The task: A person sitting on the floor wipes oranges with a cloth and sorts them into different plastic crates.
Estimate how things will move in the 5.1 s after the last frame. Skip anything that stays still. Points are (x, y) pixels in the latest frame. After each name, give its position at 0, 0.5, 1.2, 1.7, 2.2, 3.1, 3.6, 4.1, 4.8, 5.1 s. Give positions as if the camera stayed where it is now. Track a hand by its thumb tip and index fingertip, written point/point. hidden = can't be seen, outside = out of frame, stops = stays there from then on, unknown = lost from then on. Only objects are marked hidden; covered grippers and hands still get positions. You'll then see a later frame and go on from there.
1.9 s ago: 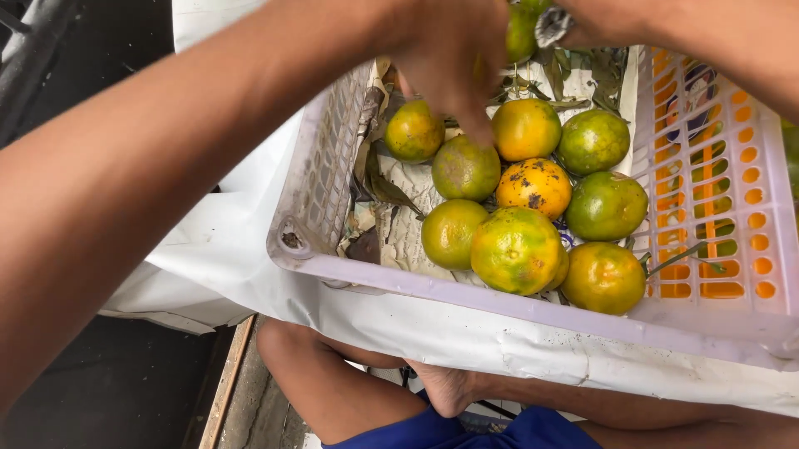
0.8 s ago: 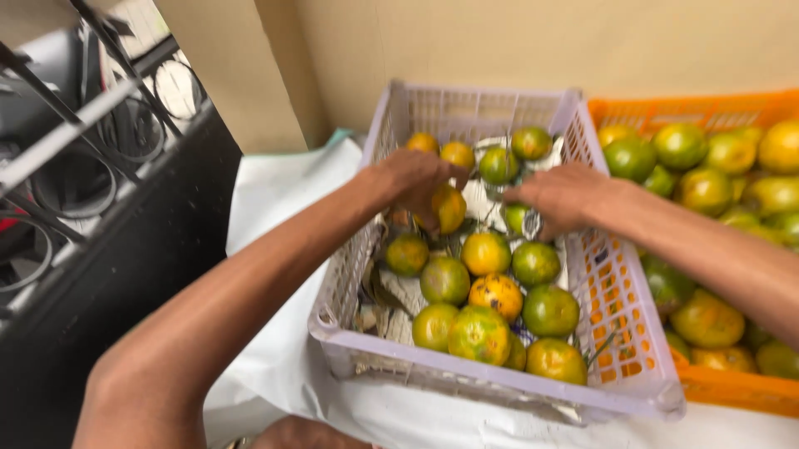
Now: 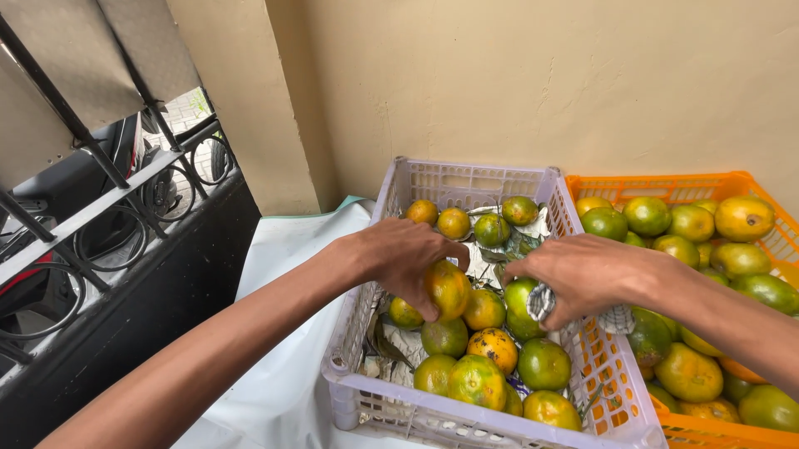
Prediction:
green orange with leafy stem: (492, 229) (492, 229) (492, 229) (492, 229) (492, 229) (519, 265) (537, 288) (560, 346) (583, 363) (673, 432)
checkered cloth: (542, 302) (525, 282) (574, 221) (547, 279) (583, 334) (487, 241) (592, 296) (611, 367) (657, 401) outside
large yellow orange: (444, 291) (434, 270) (431, 285) stops
small green orange: (522, 299) (509, 276) (514, 286) stops
deep orange-colored orange: (422, 213) (422, 213) (441, 224) (453, 231) (399, 352) (387, 373) stops
mottled green-yellow orange: (519, 211) (519, 211) (502, 247) (487, 277) (535, 353) (539, 376) stops
small yellow orange: (453, 223) (453, 223) (453, 223) (453, 223) (453, 223) (460, 237) (453, 278) (426, 333) (421, 341) (421, 341)
left hand: (431, 319)/(456, 272) (419, 289)/(447, 254) (423, 227)/(435, 217) (450, 249)/(473, 223) (384, 363)/(421, 345) (452, 245)/(461, 226) (430, 294)/(472, 274) (404, 347)/(450, 312) (512, 298)/(506, 268) outside/(510, 322)
right hand: (553, 322)/(508, 272) (546, 279)/(499, 261) (526, 221)/(510, 211) (499, 305)/(486, 265) (572, 370)/(523, 343) (486, 256)/(483, 227) (551, 318)/(527, 271) (604, 390)/(574, 328) (626, 425)/(579, 311) outside/(694, 364)

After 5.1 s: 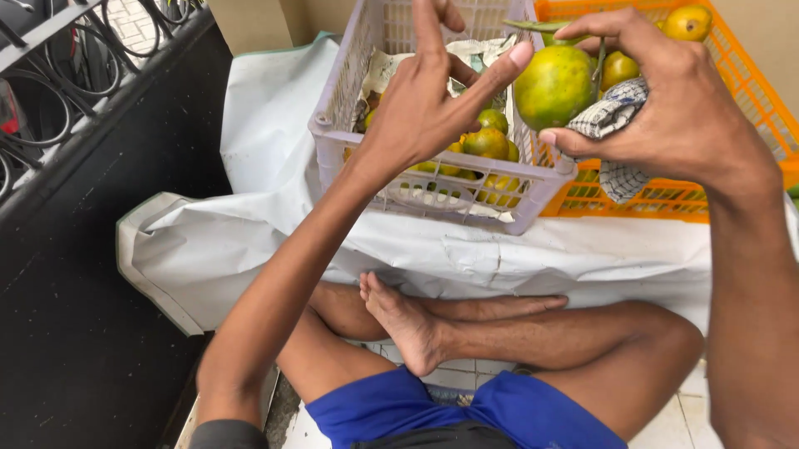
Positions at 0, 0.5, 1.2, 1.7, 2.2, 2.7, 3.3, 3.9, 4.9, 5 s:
green orange with leafy stem: (554, 89) (547, 227) (490, 261) (491, 278) (507, 294) (520, 302) (502, 286) (501, 293) (499, 290) (508, 294)
checkered cloth: (612, 127) (592, 263) (580, 290) (562, 289) (536, 284) (547, 278) (512, 335) (533, 304) (541, 361) (534, 343)
left hand: (520, 66)/(451, 25) (553, 264)/(542, 186) (505, 295)/(480, 224) (501, 296)/(478, 251) (516, 321)/(502, 277) (526, 341)/(511, 262) (512, 327)/(488, 249) (516, 325)/(491, 258) (515, 325)/(487, 254) (513, 333)/(492, 256)
right hand: (559, 143)/(571, 34) (547, 274)/(574, 177) (589, 282)/(605, 260) (578, 283)/(583, 276) (531, 330)/(542, 282) (570, 339)/(551, 274) (532, 370)/(519, 311) (533, 369)/(523, 296) (565, 351)/(563, 327) (542, 332)/(553, 322)

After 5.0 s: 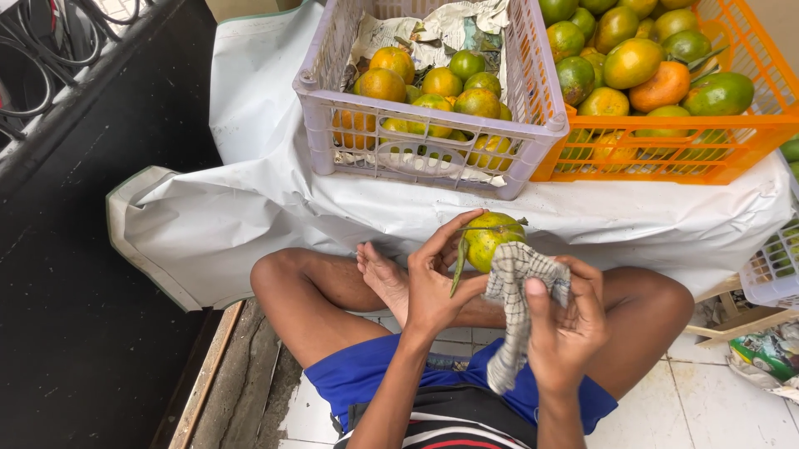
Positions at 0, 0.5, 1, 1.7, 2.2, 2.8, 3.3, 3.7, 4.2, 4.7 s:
green orange with leafy stem: (493, 241) (492, 246) (493, 247) (493, 239) (495, 241) (492, 241) (504, 245) (486, 246) (459, 236) (479, 239)
checkered cloth: (521, 297) (512, 286) (514, 281) (492, 277) (498, 274) (505, 278) (522, 281) (510, 274) (486, 294) (508, 275)
left hand: (500, 285)/(477, 209) (505, 287)/(477, 214) (508, 285)/(478, 219) (486, 280)/(481, 219) (505, 277)/(490, 225) (506, 273)/(480, 219) (513, 290)/(488, 217) (496, 288)/(466, 226) (478, 266)/(440, 213) (502, 272)/(462, 212)
right hand: (528, 285)/(539, 275) (509, 310)/(520, 262) (516, 281)/(529, 248) (483, 286)/(487, 269) (499, 269)/(505, 251) (515, 269)/(517, 251) (524, 280)/(534, 261) (501, 287)/(518, 266) (496, 285)/(507, 268) (511, 280)/(524, 258)

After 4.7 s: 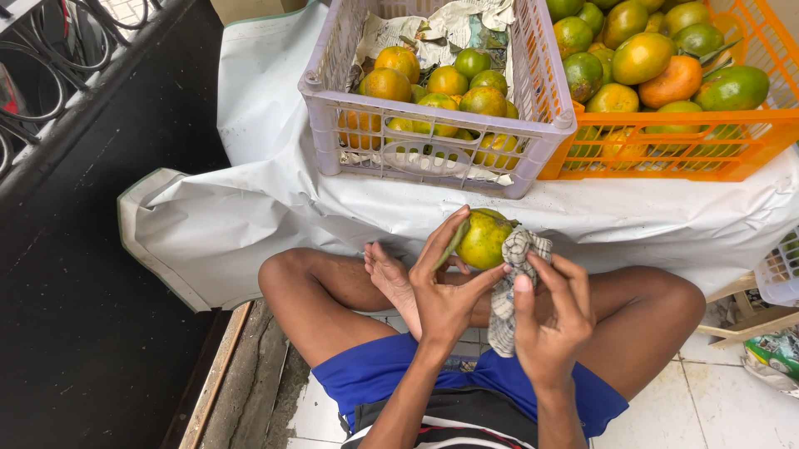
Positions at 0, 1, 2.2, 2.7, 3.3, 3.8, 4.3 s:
green orange with leafy stem: (484, 238) (512, 252) (502, 263) (492, 258) (488, 234) (474, 218) (488, 237)
checkered cloth: (514, 274) (531, 280) (529, 290) (525, 266) (509, 277) (486, 259) (521, 263)
left hand: (508, 272)/(467, 211) (519, 290)/(508, 229) (516, 303)/(491, 233) (507, 301)/(482, 228) (499, 267)/(475, 210) (488, 236)/(455, 202) (499, 264)/(469, 218)
right hand: (517, 280)/(530, 258) (531, 264)/(543, 249) (541, 308)/(548, 263) (529, 315)/(511, 255) (505, 333)/(512, 273) (479, 303)/(478, 249) (522, 302)/(523, 249)

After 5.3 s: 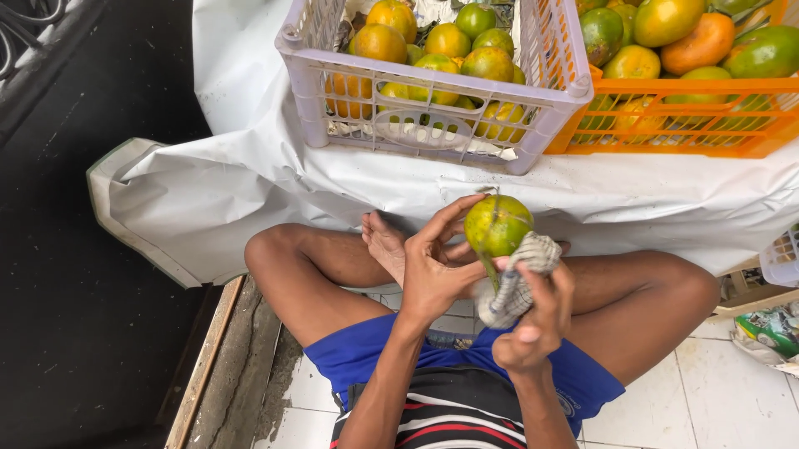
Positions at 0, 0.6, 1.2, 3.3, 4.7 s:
green orange with leafy stem: (498, 226) (499, 247) (518, 256) hidden (517, 275)
checkered cloth: (521, 274) (530, 261) (537, 285) (540, 63) (531, 305)
left hand: (504, 267)/(480, 195) (509, 285)/(491, 207) (522, 291)/(512, 213) unknown
right hand: (536, 325)/(520, 262) (568, 290)/(521, 212) (570, 291)/(544, 225) (526, 15)/outside (577, 307)/(543, 246)

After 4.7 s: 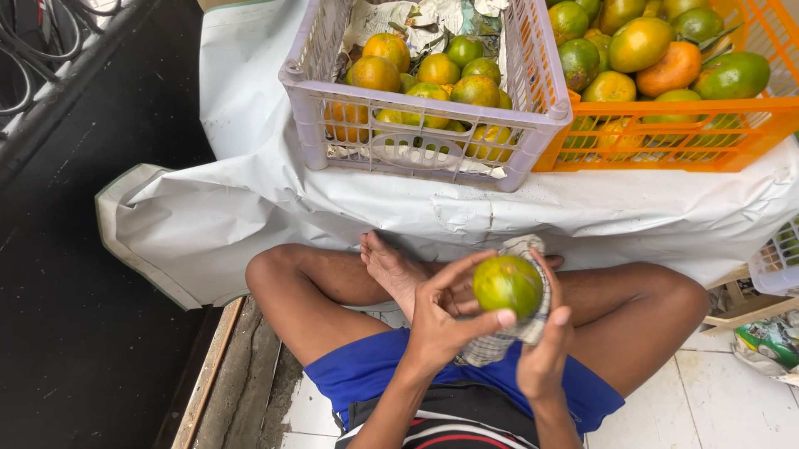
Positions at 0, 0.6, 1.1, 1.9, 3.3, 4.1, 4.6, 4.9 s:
green orange with leafy stem: (507, 287) (492, 275) (478, 274) (502, 311) (479, 271) (475, 276) (478, 277) (485, 281)
checkered cloth: (522, 314) (520, 304) (505, 303) (530, 295) (526, 304) (547, 321) (573, 328) (616, 359)
left hand: (507, 324)/(493, 254) (502, 319)/(484, 250) (490, 316)/(470, 248) (501, 351)/(501, 273) (496, 312)/(464, 240) (491, 317)/(461, 245) (493, 317)/(465, 246) (497, 322)/(473, 250)
right hand: (564, 315)/(531, 259) (521, 335)/(514, 287) (500, 324)/(497, 284) (545, 321)/(541, 266) (541, 310)/(535, 270) (555, 306)/(569, 284) (549, 344)/(578, 274) (583, 326)/(615, 300)

